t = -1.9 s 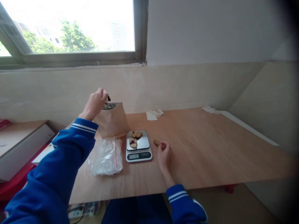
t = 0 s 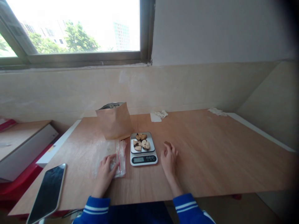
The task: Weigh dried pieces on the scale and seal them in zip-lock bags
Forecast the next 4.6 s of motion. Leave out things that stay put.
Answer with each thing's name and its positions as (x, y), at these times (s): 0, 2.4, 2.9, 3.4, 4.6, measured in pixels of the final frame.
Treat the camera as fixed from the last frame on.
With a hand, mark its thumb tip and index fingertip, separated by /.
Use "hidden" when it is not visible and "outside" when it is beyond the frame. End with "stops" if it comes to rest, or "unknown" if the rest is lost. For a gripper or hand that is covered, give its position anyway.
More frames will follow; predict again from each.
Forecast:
pale oval dried piece with dark stripe: (146, 144) (163, 143) stops
left hand: (117, 162)/(116, 156) (117, 123)/(117, 124) unknown

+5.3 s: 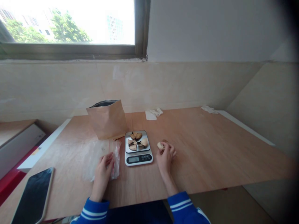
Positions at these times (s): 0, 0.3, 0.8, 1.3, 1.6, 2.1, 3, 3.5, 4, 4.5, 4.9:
clear zip-lock bag with red seal: (104, 159) (104, 159) (106, 159) (105, 149) (121, 145) (119, 146) (124, 149) (112, 149) stops
left hand: (113, 160)/(113, 154) (113, 159)/(113, 157) (115, 158)/(112, 154) (114, 157)/(111, 152) (124, 164)/(123, 152) (122, 162)/(122, 152) (111, 154)/(110, 158) (108, 155)/(109, 158) (118, 158)/(114, 148) (104, 153)/(103, 152) (107, 153)/(106, 154)
right hand: (162, 151)/(161, 145) (165, 150)/(161, 148) (150, 171)/(144, 171) (134, 177)/(132, 172) (125, 157)/(126, 152) (124, 156)/(123, 155) (140, 143)/(144, 140) (113, 162)/(113, 159) (122, 154)/(113, 159) (144, 141)/(137, 138) (144, 147)/(142, 139)

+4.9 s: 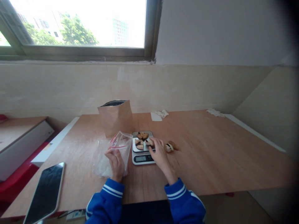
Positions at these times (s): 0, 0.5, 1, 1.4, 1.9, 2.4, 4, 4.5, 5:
pale dried piece with dark edge: (149, 142) (139, 130) (124, 148) (124, 148) (124, 148) hidden hidden hidden hidden
beige wedge-shaped dried pieces: (139, 145) (139, 145) (140, 146) (140, 146) (142, 145) (133, 145) hidden hidden hidden
brown dried pieces: (143, 136) (143, 136) (143, 136) (143, 136) (143, 136) hidden (125, 148) (124, 148) (123, 148)
left hand: (115, 150)/(114, 152) (123, 153)/(120, 146) (124, 155)/(119, 150) stops
right hand: (151, 147)/(149, 139) (144, 132)/(143, 129) (139, 147)/(135, 141) (140, 148)/(136, 145) (141, 145)/(137, 142) (133, 137)/(131, 135) (125, 138)/(125, 137) (133, 144)/(133, 143) (125, 159)/(124, 147)

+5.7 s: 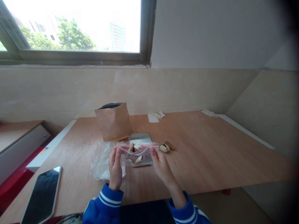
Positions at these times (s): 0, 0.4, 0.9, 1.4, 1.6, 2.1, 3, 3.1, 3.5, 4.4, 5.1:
clear zip-lock bag with red seal: (137, 155) (138, 157) (142, 158) (141, 158) (139, 158) (135, 160) (141, 164) (142, 165) (140, 166) (138, 164) (141, 165)
left hand: (120, 149)/(126, 148) (120, 149)/(122, 149) (131, 154)/(132, 152) (126, 153)/(127, 152) (120, 152)/(121, 153) (114, 154)/(117, 157) (129, 159)/(131, 159) (127, 160)/(128, 160) (126, 159)/(126, 160) (121, 160)/(122, 158) (126, 157)/(126, 157)
right hand: (151, 148)/(144, 153) (154, 147)/(146, 146) (153, 148)/(148, 147) (153, 149)/(147, 150) (157, 148)/(151, 150) (151, 152)/(146, 156) (160, 154)/(155, 157) (160, 154)/(154, 158) (159, 154)/(153, 155) (155, 158)/(153, 151) (158, 154)/(155, 154)

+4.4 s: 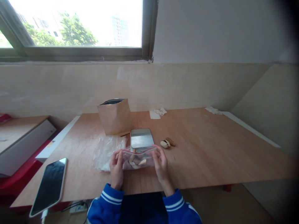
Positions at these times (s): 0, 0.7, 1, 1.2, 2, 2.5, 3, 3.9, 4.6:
left hand: (122, 154)/(123, 152) (126, 151)/(127, 151) (126, 151)/(126, 152) (126, 152)/(127, 152) (131, 154)/(132, 154) (130, 154)/(132, 153) (132, 155)/(133, 152) (133, 155)/(133, 155) (132, 156)/(133, 155)
right hand: (154, 152)/(153, 146) (158, 149)/(155, 149) (157, 149)/(154, 149) (158, 149)/(155, 150) (155, 152)/(153, 151) (155, 151)/(153, 150) (156, 151)/(153, 154) (151, 153)/(149, 152) (151, 152)/(150, 153)

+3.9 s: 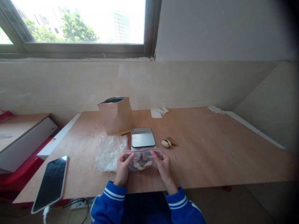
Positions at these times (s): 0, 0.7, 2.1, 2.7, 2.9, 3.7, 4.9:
clear zip-lock bag with red seal: (142, 160) (142, 160) (143, 161) (147, 161) (147, 162) (146, 165) (144, 158)
left hand: (134, 154)/(134, 154) (133, 155)/(134, 154) (137, 155)/(137, 155) (143, 160)/(144, 157) (144, 161)/(144, 160) (140, 157)/(139, 156) (138, 153)/(142, 153)
right hand: (152, 152)/(150, 151) (153, 152)/(151, 152) (149, 154)/(148, 156) (152, 158)/(150, 157) (152, 158)/(150, 158) (150, 157)/(149, 157) (153, 153)/(148, 148)

